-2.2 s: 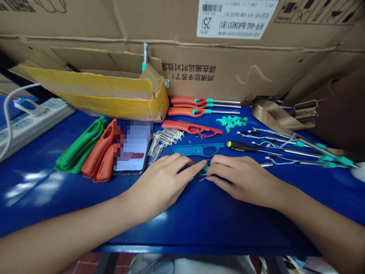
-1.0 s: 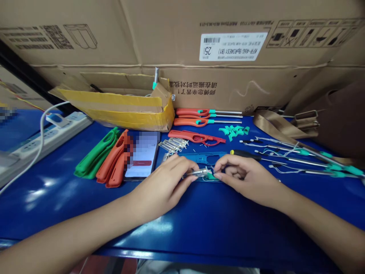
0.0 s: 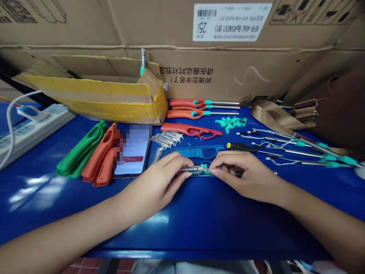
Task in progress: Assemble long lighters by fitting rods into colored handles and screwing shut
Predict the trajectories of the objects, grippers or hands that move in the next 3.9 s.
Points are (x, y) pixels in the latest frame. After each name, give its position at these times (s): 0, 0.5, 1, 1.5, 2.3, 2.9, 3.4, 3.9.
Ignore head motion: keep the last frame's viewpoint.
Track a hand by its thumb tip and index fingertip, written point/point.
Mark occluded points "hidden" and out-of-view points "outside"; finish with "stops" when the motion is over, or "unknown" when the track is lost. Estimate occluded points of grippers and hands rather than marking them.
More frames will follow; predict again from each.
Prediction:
left hand: (189, 174)/(195, 170) (190, 175)/(198, 172) (192, 173)/(198, 169) (192, 173)/(201, 170) (194, 175)/(201, 172) (194, 178)/(203, 174) (193, 174)/(201, 169) (194, 176)/(201, 172)

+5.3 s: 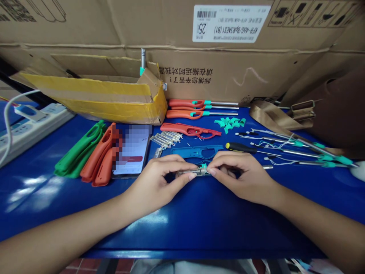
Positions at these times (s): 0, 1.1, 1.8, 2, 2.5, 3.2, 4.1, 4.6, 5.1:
clear lighter fuel tank: (193, 172) (190, 176) (191, 173) (190, 174) (185, 173) (188, 173) (186, 173) (189, 169) (190, 170)
left hand: (195, 174)/(200, 170) (198, 183)/(199, 176) (192, 176)/(199, 169) (194, 178)/(201, 172) (189, 176)/(193, 170) (190, 175)/(196, 170) (185, 175)/(191, 171) (182, 179)/(206, 173) (183, 181)/(208, 175)
right hand: (210, 169)/(208, 176) (209, 174)/(204, 177) (211, 171)/(208, 175) (210, 171)/(208, 176) (217, 164)/(211, 164) (217, 170)/(210, 167) (220, 172)/(212, 171) (219, 171)/(214, 174) (219, 171)/(217, 175)

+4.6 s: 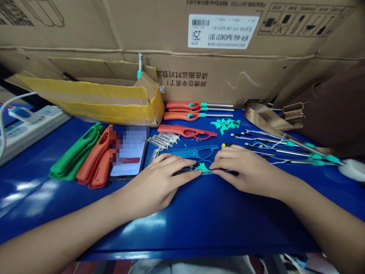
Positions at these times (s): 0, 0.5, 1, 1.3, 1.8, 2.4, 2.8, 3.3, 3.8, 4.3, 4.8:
blue lighter handle half with metal rod and teal trigger: (202, 170) (203, 170) (202, 169) (202, 169) (202, 170) (202, 171) (202, 172) (202, 172) (202, 172) (197, 174) (196, 174)
blue lighter handle cover half: (193, 152) (193, 152) (193, 152) (193, 152) (193, 152) (193, 152) (195, 154) (197, 159) (198, 169) (195, 170) (195, 169)
left hand: (179, 180)/(202, 173) (180, 181)/(204, 175) (178, 181)/(203, 174) (178, 180)/(202, 175) (184, 176)/(194, 170) (185, 175)/(189, 174) (183, 170)/(189, 163) (182, 170)/(187, 154) (187, 189)/(188, 164) (179, 181)/(183, 166) (180, 178)/(184, 165)
right hand: (214, 171)/(211, 174) (215, 171)/(213, 175) (214, 170)/(213, 175) (214, 170)/(213, 175) (228, 152)/(221, 151) (221, 166)/(223, 172) (219, 156)/(210, 158) (218, 150)/(219, 154) (214, 155)/(205, 153) (208, 178)/(200, 165) (208, 177)/(202, 165)

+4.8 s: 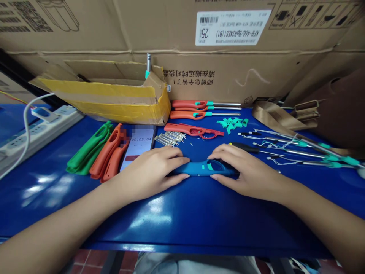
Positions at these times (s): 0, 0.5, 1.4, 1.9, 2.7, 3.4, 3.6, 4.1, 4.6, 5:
blue lighter handle half with metal rod and teal trigger: (202, 173) (202, 173) (203, 172) (204, 172) (206, 181) (199, 161) (198, 164) (194, 154) stops
blue lighter handle cover half: (201, 167) (201, 168) (203, 168) (205, 168) (206, 178) (198, 159) (197, 163) (193, 153) stops
left hand: (186, 176)/(190, 163) (188, 177)/(192, 164) (189, 175)/(193, 167) (199, 162)/(185, 180) (200, 185)/(206, 183) (190, 154)/(178, 177) (192, 162)/(191, 167) (189, 160)/(183, 166) (193, 164)/(186, 166) (193, 165)/(187, 162)
right hand: (214, 176)/(208, 164) (214, 175)/(208, 164) (218, 176)/(213, 173) (218, 182)/(210, 159) (217, 188)/(213, 185) (230, 166)/(244, 174) (226, 168)/(239, 175) (255, 143)/(252, 135) (309, 124)/(298, 119) (327, 135)/(320, 134)

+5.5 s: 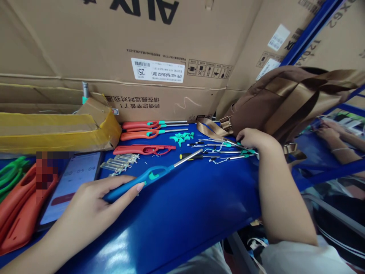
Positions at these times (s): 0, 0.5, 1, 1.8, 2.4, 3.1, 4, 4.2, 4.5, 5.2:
blue lighter handle half with metal rod and teal trigger: (146, 179) (145, 180) (144, 179) (137, 171) (141, 175) (149, 183) (146, 184) (154, 190) (159, 185) (160, 189)
blue lighter handle cover half: (145, 177) (144, 178) (143, 177) (136, 170) (141, 174) (148, 183) (145, 184) (152, 191) (159, 188) hidden
teal plastic collar: hidden hidden hidden (197, 133) (190, 147) (178, 171) (175, 174) (180, 182) (185, 176) (184, 180)
left hand: (143, 188)/(139, 187) (145, 187)/(141, 186) (143, 187)/(141, 187) (135, 179)/(134, 183) (138, 185)/(136, 180) (142, 191)/(145, 187) (146, 187)/(137, 206) (147, 196)/(150, 193) (146, 196)/(152, 183) (143, 200)/(147, 185)

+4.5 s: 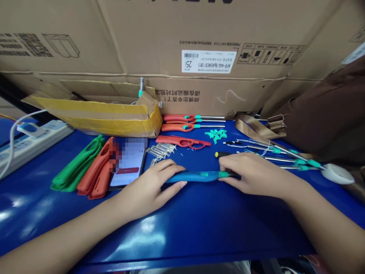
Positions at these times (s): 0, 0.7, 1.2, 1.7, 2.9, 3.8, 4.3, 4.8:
blue lighter handle half with metal rod and teal trigger: (195, 177) (196, 181) (197, 181) (200, 181) (206, 181) (203, 181) (203, 181) (200, 182)
teal plastic collar: (223, 174) (221, 179) (222, 177) (225, 175) (231, 175) hidden hidden hidden
black and yellow screwdriver: (225, 155) (225, 155) (231, 156) (230, 150) (229, 140) (218, 153) (217, 156) (215, 177)
small silver screw: hidden hidden hidden hidden (185, 164) (182, 176) (180, 179) (181, 185)
left hand: (185, 184)/(189, 174) (180, 187)/(183, 174) (179, 188)/(182, 177) (182, 191)/(187, 177) (190, 190)/(191, 175) (184, 179)/(186, 179) (183, 182)/(185, 181) (184, 188)/(185, 186)
right hand: (221, 177)/(229, 178) (225, 175)/(225, 168) (221, 159)/(222, 153) (220, 156)/(225, 143) (234, 127)/(235, 127) (226, 138)/(227, 143) (224, 143)/(225, 145) (215, 182)/(216, 170)

